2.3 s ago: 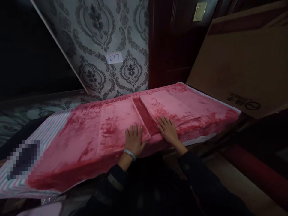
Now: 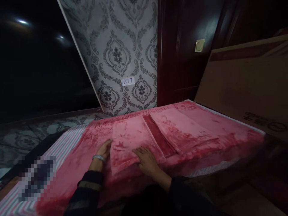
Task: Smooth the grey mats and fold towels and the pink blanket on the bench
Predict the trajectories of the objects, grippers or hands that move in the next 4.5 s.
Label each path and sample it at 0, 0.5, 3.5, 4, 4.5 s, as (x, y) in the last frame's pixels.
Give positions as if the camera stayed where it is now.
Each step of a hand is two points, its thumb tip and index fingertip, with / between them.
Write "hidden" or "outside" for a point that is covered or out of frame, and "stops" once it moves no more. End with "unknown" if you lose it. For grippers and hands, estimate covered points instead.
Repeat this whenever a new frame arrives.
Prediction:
pink plush towel: (155, 136) (162, 121) (139, 143) (141, 139) (142, 139)
left hand: (115, 141)/(115, 138) (155, 95)/(153, 89) unknown
right hand: (140, 164)/(132, 151) (173, 122)/(168, 121) (160, 116)/(161, 113) (176, 145)/(178, 143) (172, 135)/(172, 134)

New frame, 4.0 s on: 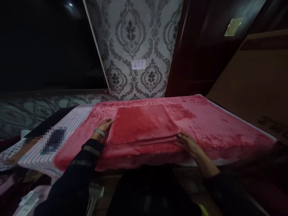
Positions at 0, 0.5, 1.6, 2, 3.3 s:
left hand: (116, 121)/(113, 119) (113, 136)/(110, 137) (124, 118)/(121, 110) (129, 106)/(126, 103) (117, 110)/(115, 112)
right hand: (176, 134)/(178, 133) (174, 125)/(174, 124) (161, 116)/(160, 110) (151, 102)/(152, 101) (154, 111)/(154, 109)

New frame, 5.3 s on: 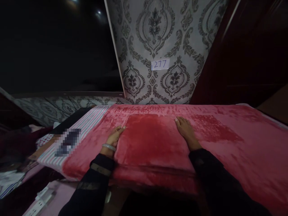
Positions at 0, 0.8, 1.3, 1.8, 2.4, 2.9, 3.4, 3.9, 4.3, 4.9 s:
right hand: (176, 121)/(175, 118) (176, 120)/(176, 118) (176, 120)/(175, 118) (174, 118)/(176, 115) (160, 128)/(159, 122) (170, 179)/(164, 157) (150, 123)/(147, 118) (149, 128)/(147, 121) (133, 134)/(131, 125) (130, 157)/(126, 144)

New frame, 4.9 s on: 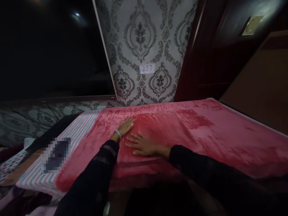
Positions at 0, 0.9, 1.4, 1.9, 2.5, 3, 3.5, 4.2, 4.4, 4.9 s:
pink plush towel: (155, 136) (155, 136) (155, 136) (155, 136) (155, 136) (154, 137) (171, 137) (160, 133) (159, 132) (162, 134)
left hand: (133, 124)/(135, 120) (173, 118)/(174, 116) (172, 118)/(174, 116) (165, 152)/(169, 141) (124, 157)/(130, 146) (120, 158)/(127, 145) (108, 128)/(110, 117) (135, 105)/(131, 100) (144, 112)/(142, 107) (149, 120)/(146, 115)
right hand: (132, 155)/(125, 144) (167, 134)/(161, 125) (183, 163)/(173, 146) (181, 167)/(176, 150) (190, 156)/(186, 141) (192, 152)/(181, 140) (228, 123)/(220, 115) (177, 102)/(177, 98) (163, 108)/(161, 103) (160, 120)/(159, 115)

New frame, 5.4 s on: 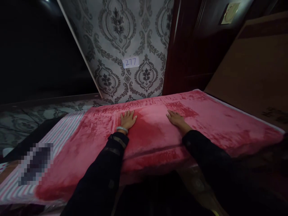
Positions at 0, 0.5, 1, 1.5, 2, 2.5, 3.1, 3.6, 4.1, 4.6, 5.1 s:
left hand: (136, 116)/(133, 111) (131, 126)/(128, 119) unknown
right hand: (167, 114)/(168, 110) (134, 127)/(133, 120) (171, 124)/(172, 117) (155, 128)/(152, 121) (155, 129)/(152, 122) (150, 108)/(148, 102) (148, 114)/(146, 110) (152, 112)/(153, 108) (170, 114)/(170, 111) (147, 143)/(146, 131) (185, 136)/(185, 128)

